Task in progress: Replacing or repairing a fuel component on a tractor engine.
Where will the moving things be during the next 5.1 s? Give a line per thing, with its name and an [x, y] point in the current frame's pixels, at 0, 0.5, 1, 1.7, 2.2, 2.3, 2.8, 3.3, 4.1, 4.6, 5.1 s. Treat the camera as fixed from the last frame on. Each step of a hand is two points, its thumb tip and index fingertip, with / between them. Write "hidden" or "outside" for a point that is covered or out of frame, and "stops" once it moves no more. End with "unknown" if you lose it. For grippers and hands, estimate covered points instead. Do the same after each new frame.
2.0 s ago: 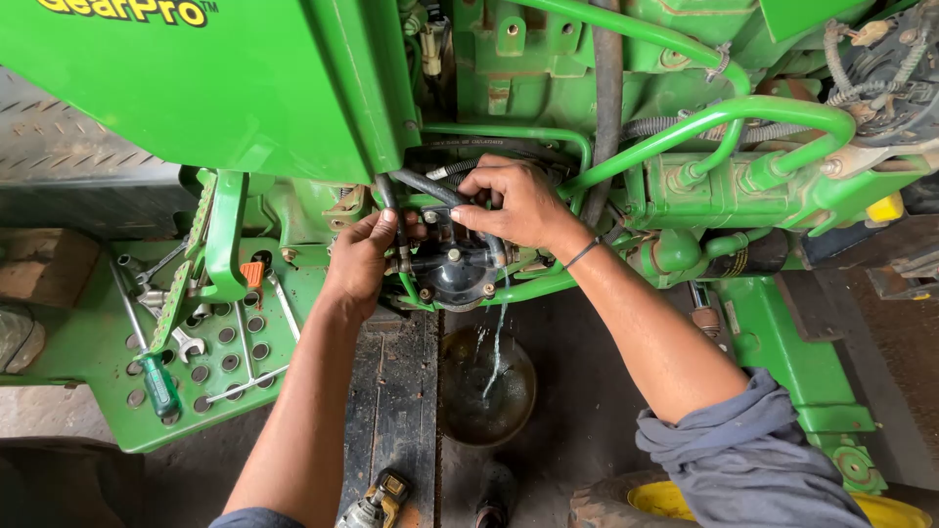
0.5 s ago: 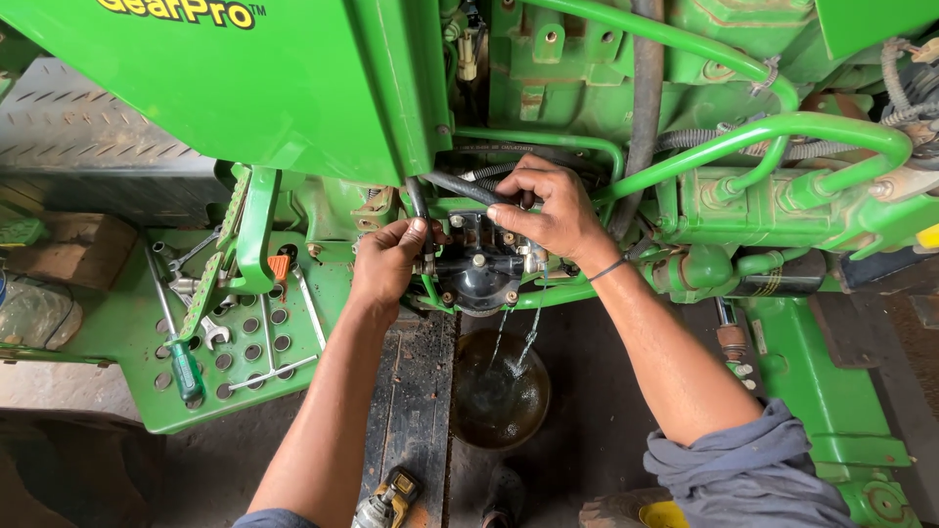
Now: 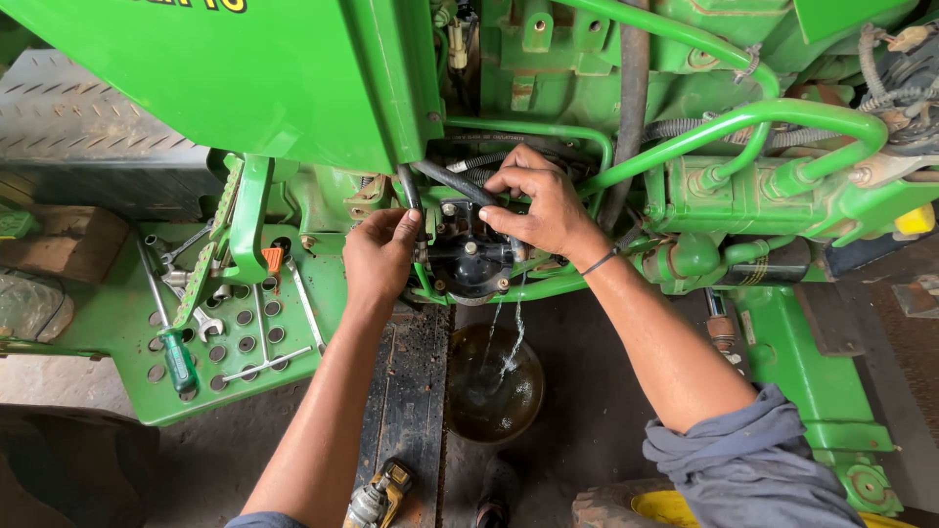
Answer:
curved dark grey fuel hose: [475, 192] [475, 197] [471, 202] [473, 197] [476, 194] [474, 193] [470, 198] [470, 200] [470, 205] [462, 188] [495, 186]
short black fuel hose with metal end: [412, 195] [416, 198] [412, 202] [412, 201] [412, 201] [411, 202] [410, 199] [405, 194] [406, 194] [417, 194] [408, 167]
left hand: [415, 213]/[407, 215] [415, 222]/[405, 213] [456, 240]/[422, 223] [453, 244]/[421, 234] [454, 247]/[421, 236] [453, 248]/[413, 232] [424, 228]/[400, 213] [407, 191]/[428, 211] [414, 192]/[419, 205] [438, 239]/[423, 225] [438, 222]/[416, 207]
right hand: [486, 218]/[489, 195] [485, 222]/[487, 192] [482, 216]/[487, 192] [483, 220]/[496, 203] [485, 217]/[493, 197] [485, 219]/[484, 187] [482, 220]/[488, 198] [484, 224]/[482, 186] [482, 228]/[484, 187] [463, 208]/[453, 200] [398, 190]/[421, 168]

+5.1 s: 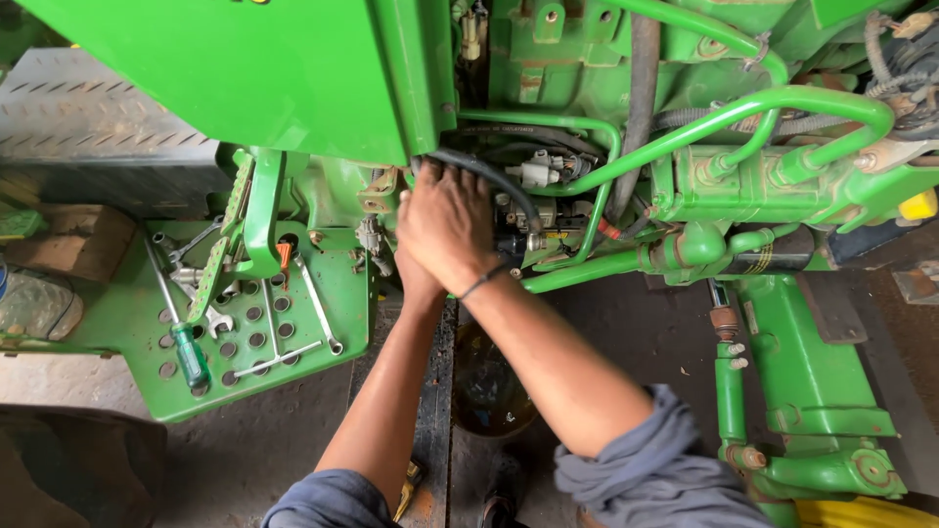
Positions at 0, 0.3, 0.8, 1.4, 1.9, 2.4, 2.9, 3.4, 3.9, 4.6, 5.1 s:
long screwdriver with green handle: [176, 318] [176, 318] [176, 318] [176, 318] [176, 318] [176, 318] [160, 321] [320, 492] [501, 468] [479, 458] [487, 459]
short black fuel hose with metal end: [417, 167] [416, 174] [426, 172] [427, 176] [422, 183] [427, 208] stops
left hand: [448, 221]/[426, 207] [455, 223]/[421, 209] [450, 226]/[427, 230] [446, 232]/[426, 225] [446, 224]/[427, 220] [349, 269]/[335, 295] [179, 337]/[191, 349] outside [463, 353]/[490, 374] [442, 320]/[466, 356] [461, 333]/[482, 372]
right hand: [412, 190]/[433, 167] [403, 180]/[430, 168] [411, 174]/[424, 181] [404, 171]/[422, 170] [416, 197]/[426, 176] [428, 351]/[423, 338] [415, 479]/[414, 466] outside outside outside outside

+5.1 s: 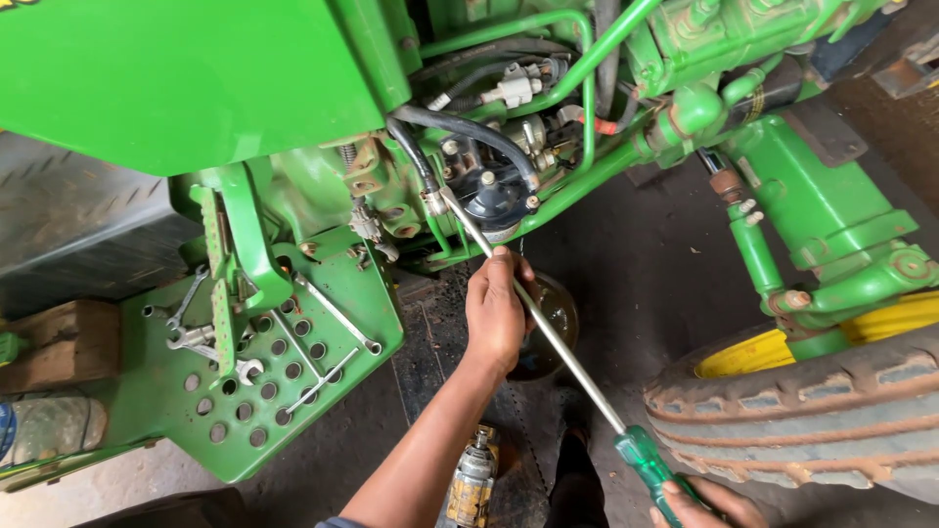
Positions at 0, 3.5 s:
long screwdriver with green handle: [566, 353] [550, 365]
left hand: [496, 247]/[530, 278] [603, 463]/[597, 447]

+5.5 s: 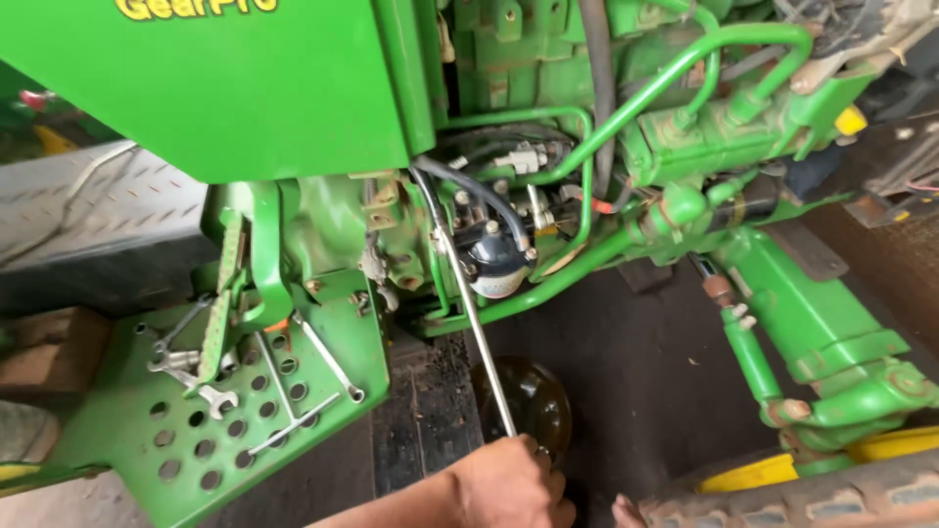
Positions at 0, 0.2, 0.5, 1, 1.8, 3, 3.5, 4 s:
long screwdriver with green handle: [496, 386] [490, 369] [496, 384] [363, 454] [183, 412] [194, 410] stops
short black fuel hose with metal end: [430, 198] [430, 198] [430, 198] [430, 198] [384, 184] [417, 197] stops
left hand: [542, 510]/[537, 492] [541, 506]/[537, 493] [548, 503]/[541, 492] [422, 497]/[414, 488] [178, 441]/[201, 418] outside unknown

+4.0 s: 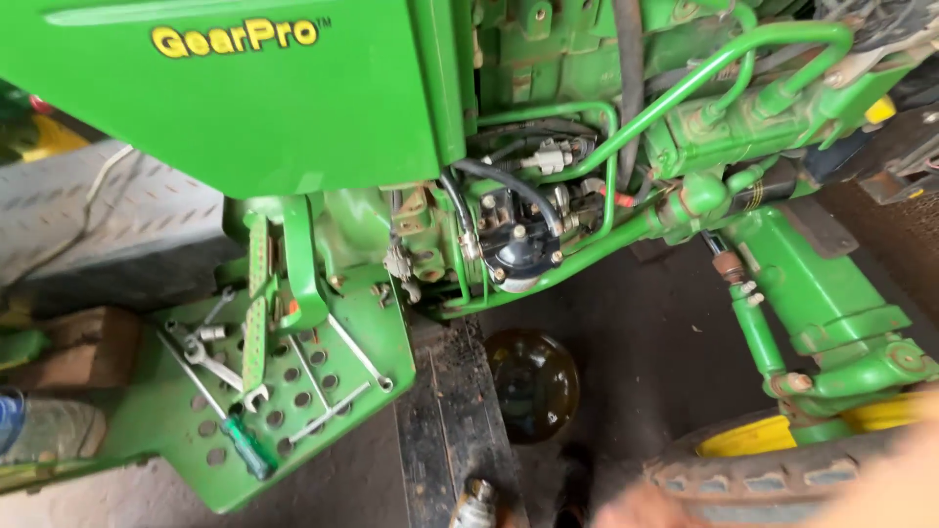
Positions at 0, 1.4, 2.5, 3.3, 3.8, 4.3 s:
curved dark grey fuel hose: [521, 188] [521, 188] [521, 188] [521, 188] [482, 108] [478, 118]
short black fuel hose with metal end: [461, 205] [424, 156] [443, 160] [446, 156] [458, 154] [462, 144]
left hand: [637, 524]/[647, 497] [449, 189]/[442, 188] [457, 196]/[455, 193] [459, 192]/[457, 192] [462, 193]/[474, 191] [473, 198]/[480, 201]
right hand: [809, 308]/[783, 291] [432, 137]/[426, 158] [435, 142]/[432, 163] [438, 135]/[445, 149] [483, 173]/[468, 129] [480, 185]/[477, 145]

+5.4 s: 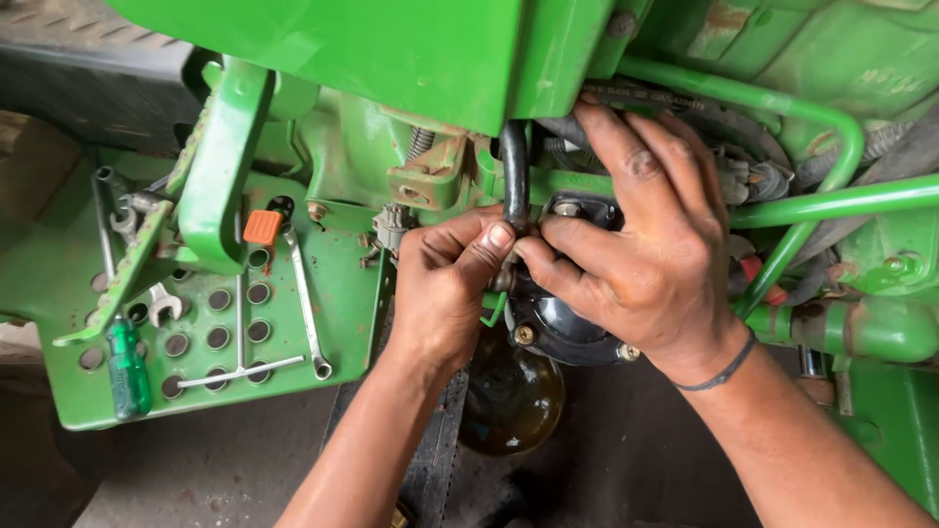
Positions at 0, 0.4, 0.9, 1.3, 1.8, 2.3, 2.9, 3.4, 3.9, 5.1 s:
curved dark grey fuel hose: [569, 129] [573, 137] [576, 129] [595, 129] [673, 176] outside stops
short black fuel hose with metal end: [515, 173] [519, 170] [515, 155] [518, 148] [517, 167] [520, 190] [520, 228] [524, 217] [534, 213] [523, 203]
left hand: [510, 228]/[531, 225] [539, 187]/[519, 199] [541, 165]/[490, 199] [544, 145]/[504, 188] [557, 162]/[501, 220] [520, 275]/[539, 271] [516, 286]/[541, 273] [517, 285]/[530, 264] [518, 275]/[530, 260] [515, 278]/[523, 255]
right hand: [520, 242]/[552, 222] [538, 256]/[573, 233] [540, 252]/[583, 232] [540, 256]/[581, 234] [592, 253]/[613, 221] [570, 265]/[592, 194] [505, 175]/[512, 192] [499, 162]/[519, 176] [518, 245]/[509, 195] [552, 300]/[558, 191]

